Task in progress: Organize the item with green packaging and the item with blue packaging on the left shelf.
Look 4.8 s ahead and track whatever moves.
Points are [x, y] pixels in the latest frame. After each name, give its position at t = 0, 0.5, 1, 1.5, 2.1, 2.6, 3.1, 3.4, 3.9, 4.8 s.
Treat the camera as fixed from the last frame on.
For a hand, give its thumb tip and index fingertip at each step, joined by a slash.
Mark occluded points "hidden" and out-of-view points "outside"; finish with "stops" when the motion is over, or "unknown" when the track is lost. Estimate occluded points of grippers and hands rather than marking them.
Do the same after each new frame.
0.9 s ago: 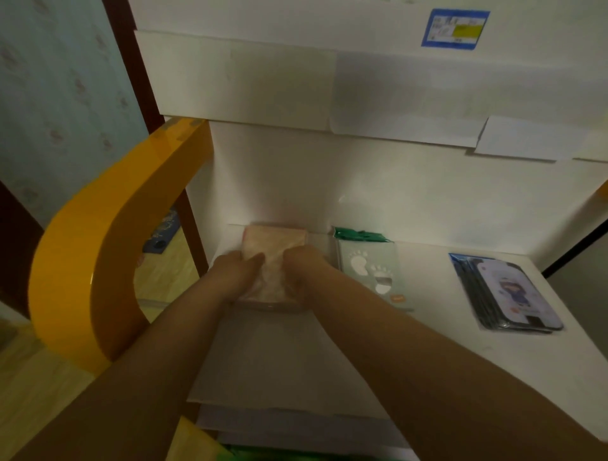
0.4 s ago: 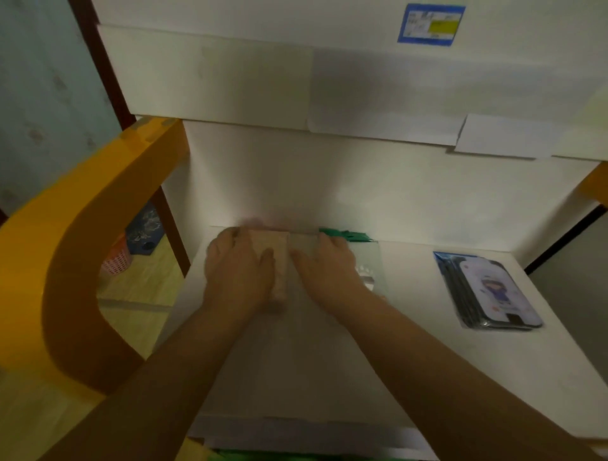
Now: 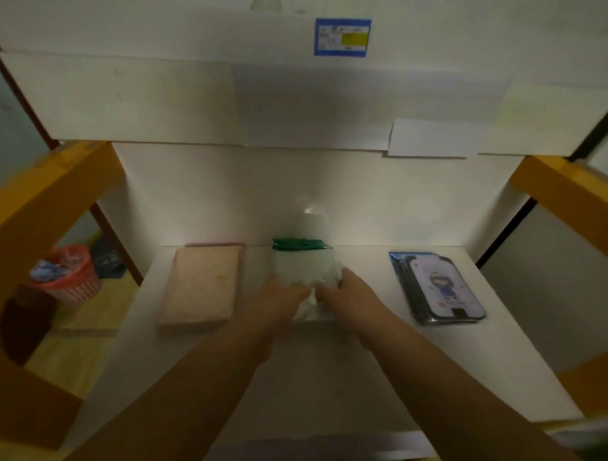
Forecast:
stack of green paw-print packages: [304, 277] [317, 290] [344, 279] [349, 290] [319, 276] [323, 270] [320, 278] stops
stack of blue cartoon packages: [438, 287] [438, 287] [438, 287] [438, 287] [438, 287] [438, 287] [435, 285] [441, 289] [451, 286] [442, 283]
left hand: [307, 286]/[299, 282] [316, 293]/[307, 288] [334, 306]/[320, 266] [335, 316]/[329, 278] [312, 272]/[292, 277] [336, 266]/[304, 239] [448, 292]/[443, 295] [457, 288]/[449, 297] [458, 308]/[449, 272] [446, 284]/[439, 284]
right hand: [309, 287]/[322, 284] [331, 301]/[345, 271] [353, 300]/[366, 262] [354, 310]/[368, 275] [317, 260]/[327, 282] [365, 274]/[380, 255] [444, 293]/[450, 292] [447, 304]/[458, 288] [464, 306]/[467, 279] [464, 274]/[464, 274]

